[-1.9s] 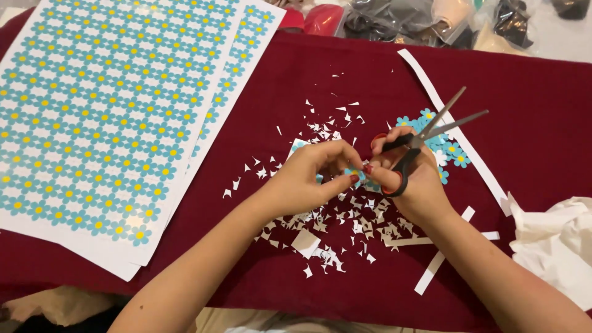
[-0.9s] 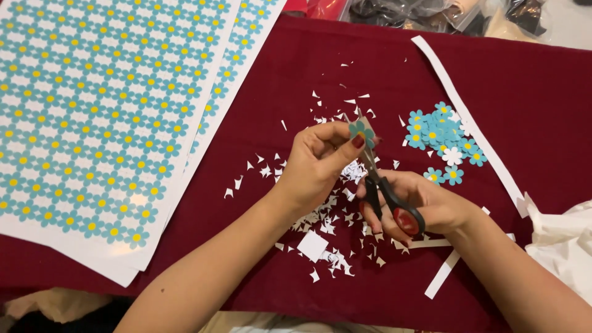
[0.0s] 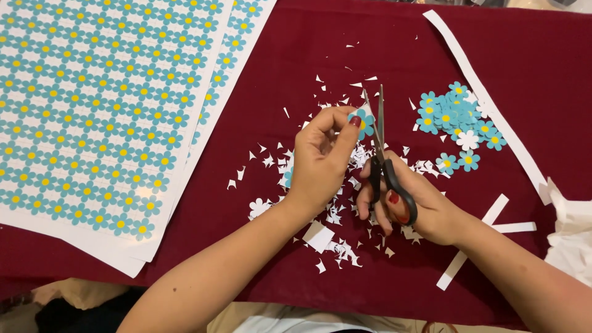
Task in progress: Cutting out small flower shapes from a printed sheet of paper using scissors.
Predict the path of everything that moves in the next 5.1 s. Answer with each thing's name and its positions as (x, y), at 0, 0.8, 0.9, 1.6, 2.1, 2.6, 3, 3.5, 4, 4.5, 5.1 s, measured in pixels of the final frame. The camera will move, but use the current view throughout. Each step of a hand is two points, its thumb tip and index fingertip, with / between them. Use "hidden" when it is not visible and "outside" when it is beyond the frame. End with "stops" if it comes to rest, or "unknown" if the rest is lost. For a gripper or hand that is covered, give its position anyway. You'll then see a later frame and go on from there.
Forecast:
blue paper flower with white edges: (362, 122) (368, 131) (367, 130) (368, 132) (368, 131) (367, 127) (360, 116) (363, 121) (371, 131) stops
left hand: (354, 120)/(356, 138) (363, 130)/(360, 150) (361, 130)/(360, 149) (361, 132)/(361, 151) (361, 132)/(360, 150) (361, 129)/(360, 146) (354, 117)/(343, 105) (358, 120)/(353, 111) (366, 128)/(354, 129) (368, 132)/(357, 135) (366, 134)/(355, 140)
right hand: (383, 197)/(360, 181) (387, 191)/(366, 177) (386, 194)/(367, 178) (382, 195)/(365, 180) (384, 193)/(364, 180) (382, 190)/(367, 179) (395, 193)/(371, 178) (381, 197)/(369, 183) (385, 197)/(373, 179) (381, 198)/(367, 177) (381, 197)/(368, 180)

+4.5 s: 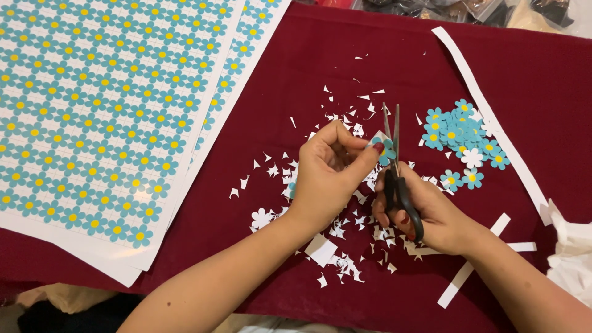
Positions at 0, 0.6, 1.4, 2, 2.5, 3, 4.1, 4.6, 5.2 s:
left hand: (379, 147)/(367, 150) (376, 149)/(365, 154) (368, 137)/(362, 133) (371, 139)/(366, 134) (371, 137)/(366, 133) (369, 136)/(365, 129) (367, 141)/(363, 135) (368, 142)/(365, 136) (373, 138)/(369, 131)
right hand: (388, 214)/(373, 191) (388, 212)/(373, 193) (391, 215)/(378, 198) (389, 215)/(377, 198) (392, 216)/(377, 199) (392, 214)/(376, 199) (392, 213)/(378, 198) (391, 210)/(377, 196) (393, 202)/(382, 193)

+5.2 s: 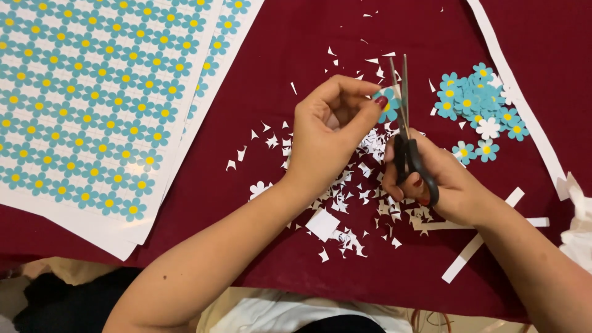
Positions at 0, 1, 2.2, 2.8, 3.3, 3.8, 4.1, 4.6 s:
left hand: (382, 103)/(378, 94) (385, 110)/(382, 98) (388, 111)/(384, 104) (388, 110)/(385, 99) (387, 105)/(376, 93) (395, 112)/(380, 88) (386, 109)/(364, 79) (382, 111)/(355, 78)
right hand: (401, 174)/(388, 165) (407, 177)/(392, 165) (413, 185)/(395, 172) (413, 183)/(396, 171) stops

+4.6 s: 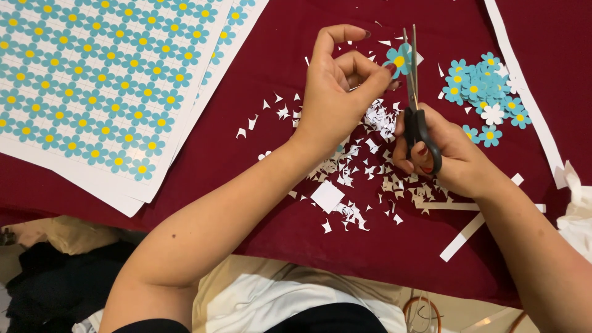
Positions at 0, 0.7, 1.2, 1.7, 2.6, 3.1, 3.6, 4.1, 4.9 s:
black-handled scissors: (413, 104) (412, 106) (412, 109) (410, 111) (410, 109) (414, 112) (409, 122) (409, 119) (405, 129)
blue paper flower with white edges: (401, 61) (401, 60) (402, 60) (400, 62) (404, 59) (392, 52) (389, 71) (397, 61) (399, 78)
left hand: (388, 74)/(364, 41) (385, 68)/(359, 32) (384, 66)/(355, 29) (385, 66)/(354, 26) (392, 68)/(369, 34) (384, 64)/(359, 22) (376, 72)/(368, 22) (375, 51)/(373, 23) (390, 78)/(414, 64)
right hand: (411, 145)/(400, 139) (412, 149)/(401, 141) (410, 151)/(401, 144) (407, 152)/(401, 145) (407, 151)/(396, 143) (416, 154)/(397, 142) (415, 164)/(398, 154) (417, 161)/(395, 151) (418, 173)/(394, 159)

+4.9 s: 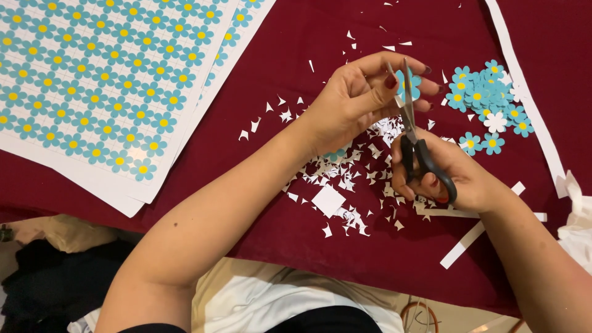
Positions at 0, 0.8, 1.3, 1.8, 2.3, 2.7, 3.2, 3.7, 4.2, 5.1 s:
black-handled scissors: (411, 135) (410, 136) (411, 137) (412, 137) (414, 136) (414, 136) (415, 137) (414, 135) (414, 134) (497, 99)
blue paper flower with white edges: (406, 85) (407, 86) (407, 86) (405, 83) (404, 79) (404, 81) (404, 78) (403, 77) (403, 78) (405, 71)
left hand: (397, 85)/(421, 71) (398, 87)/(423, 74) (399, 87)/(420, 73) (397, 88)/(417, 68) (400, 89)/(414, 58) (401, 92)/(412, 49) (403, 94)/(415, 48) (402, 92)/(412, 46) (401, 94)/(411, 45) (407, 90)/(405, 53)
right hand: (423, 180)/(398, 165) (421, 181)/(401, 170) (422, 183)/(403, 171) (425, 184)/(402, 170) (424, 182)/(403, 170) (426, 182)/(403, 170) (426, 182)/(403, 171) (426, 182)/(403, 170) (423, 183)/(403, 169) (426, 136)/(454, 113)

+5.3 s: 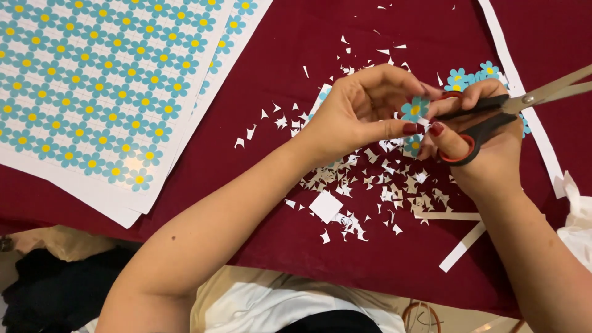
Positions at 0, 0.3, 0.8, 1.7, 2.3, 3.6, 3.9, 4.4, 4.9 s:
black-handled scissors: (514, 105) (501, 113) (495, 111) (418, 113) (418, 117) (416, 114) (414, 116) (412, 118) (418, 112)
blue paper flower with white edges: (416, 110) (416, 113) (377, 56) (403, 84) (404, 93) (400, 90) stops
left hand: (415, 128)/(422, 97) (415, 117)/(419, 99) (371, 59)/(355, 13) (396, 84)/(380, 24) (396, 93)/(383, 54) (393, 89)/(374, 45) (391, 85)/(370, 42) (387, 82)/(364, 39) (390, 84)/(367, 43)
right hand: (436, 124)/(468, 108) (422, 125)/(464, 118) (413, 135)/(450, 118) (415, 155)/(398, 133) (412, 160)/(397, 135) (413, 158)/(398, 144) (411, 160)/(396, 146) (409, 159)/(396, 148) (411, 157)/(402, 145)

